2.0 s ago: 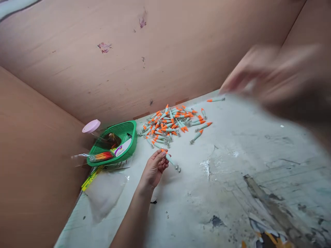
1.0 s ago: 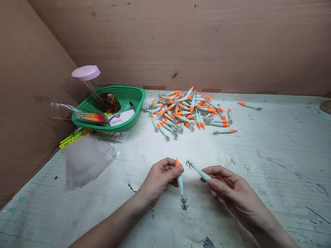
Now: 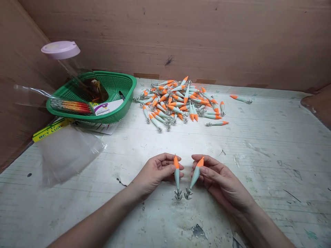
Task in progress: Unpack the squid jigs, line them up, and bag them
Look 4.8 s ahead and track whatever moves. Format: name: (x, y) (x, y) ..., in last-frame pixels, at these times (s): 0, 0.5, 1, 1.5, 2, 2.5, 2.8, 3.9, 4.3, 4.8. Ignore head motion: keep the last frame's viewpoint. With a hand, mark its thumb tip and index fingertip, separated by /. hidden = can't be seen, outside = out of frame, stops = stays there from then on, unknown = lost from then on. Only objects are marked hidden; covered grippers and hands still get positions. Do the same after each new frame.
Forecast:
orange-tipped pale green squid jig: (177, 176) (175, 175) (171, 175) (177, 176) (178, 177) (179, 178) (183, 184) (168, 155) stops
orange-tipped pale green squid jig: (196, 176) (197, 183) (196, 183) (197, 180) (196, 182) (192, 183) (189, 187) (179, 150) stops
orange-tipped pale green squid jig: (146, 114) (146, 114) (146, 114) (146, 114) (146, 114) (146, 114) (146, 114) (146, 114) (151, 112) (169, 139)
left hand: (181, 166)/(179, 161) (179, 166)/(178, 161) (177, 165)/(179, 159) (180, 168)/(179, 159) (180, 168)/(180, 159) (181, 169)/(181, 159) (184, 176)/(182, 168) (153, 126)/(160, 124) (155, 120)/(159, 123) (171, 133)/(170, 129)
right hand: (199, 168)/(193, 159) (197, 174)/(190, 162) (198, 175)/(197, 164) (197, 175)/(199, 170) (195, 173)/(196, 166) (192, 177)/(194, 170) (189, 180)/(191, 173) (207, 124)/(204, 128) (224, 126)/(220, 128) (222, 129)/(220, 131)

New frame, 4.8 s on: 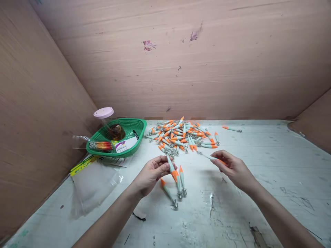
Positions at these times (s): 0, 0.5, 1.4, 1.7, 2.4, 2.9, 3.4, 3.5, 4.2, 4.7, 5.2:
orange-tipped pale green squid jig: (211, 158) (200, 175) (202, 180) (193, 182) (189, 181) stops
orange-tipped pale green squid jig: (172, 169) (174, 169) (164, 169) (166, 180) stops
orange-tipped pale green squid jig: (168, 193) (168, 193) (168, 193) (168, 193) (155, 192) (162, 169) (156, 165) (155, 165) (167, 181) (175, 185) (171, 176)
orange-tipped pale green squid jig: hidden hidden hidden hidden hidden hidden (181, 142) (183, 142) (189, 191) (186, 196) (188, 193)
left hand: (172, 164)/(173, 161) (175, 167)/(177, 165) (163, 169)/(164, 165) (169, 176)/(167, 173) (160, 184)/(154, 177) (168, 159)/(166, 156) (167, 162)/(167, 158) (167, 162)/(167, 159) (177, 174)/(177, 176) (180, 177)/(181, 180) (175, 171)/(178, 171)
right hand: (212, 159)/(213, 161) (203, 168)/(195, 164) (198, 172)/(198, 167) (190, 175)/(189, 170) (195, 160)/(195, 161) (178, 144)/(178, 145) (181, 142)/(179, 141) (182, 142)/(181, 140) (190, 183)/(184, 180) (189, 194)/(186, 186) (193, 190)/(184, 180)

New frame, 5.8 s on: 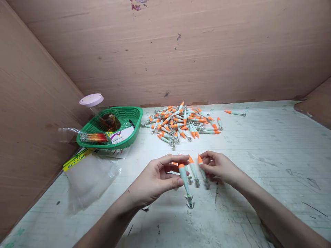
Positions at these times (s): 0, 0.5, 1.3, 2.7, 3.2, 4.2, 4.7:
orange-tipped pale green squid jig: (185, 181) (205, 229) (200, 199) (196, 194) (198, 194) (195, 193) (194, 196)
left hand: (187, 182)/(188, 159) (191, 179)/(190, 166) (203, 183)/(205, 176) (197, 180)/(196, 163) (197, 181)/(198, 162) (200, 182)/(198, 164) (200, 182)/(196, 169)
right hand: (196, 165)/(199, 161) (192, 181)/(196, 190) (212, 169)/(214, 176) (199, 177)/(204, 179) (199, 181)/(198, 173) (204, 182)/(205, 184) (207, 212)/(208, 216)

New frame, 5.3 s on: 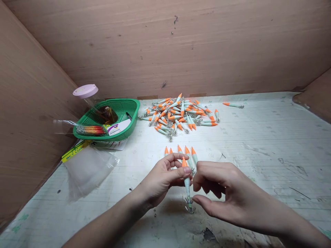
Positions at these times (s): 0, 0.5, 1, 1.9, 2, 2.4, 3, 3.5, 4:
orange-tipped pale green squid jig: (187, 182) (188, 179) (174, 162) (177, 170) (181, 175) (160, 159) (181, 182) (182, 185) (184, 190)
left hand: (193, 169)/(188, 159) (193, 166)/(189, 156) (177, 151)/(173, 146) (178, 158)/(181, 147) (182, 163)/(186, 152) (165, 153)/(165, 144) (182, 170)/(186, 154) (185, 172)/(187, 158) (187, 176)/(190, 161)
right hand: (198, 195)/(201, 196) (194, 161)/(196, 168) (199, 156)/(200, 163) (193, 162)/(195, 169) (191, 166)/(192, 173) (200, 152)/(201, 157) (186, 172)/(192, 179) (184, 175)/(190, 182) (183, 179)/(191, 186)

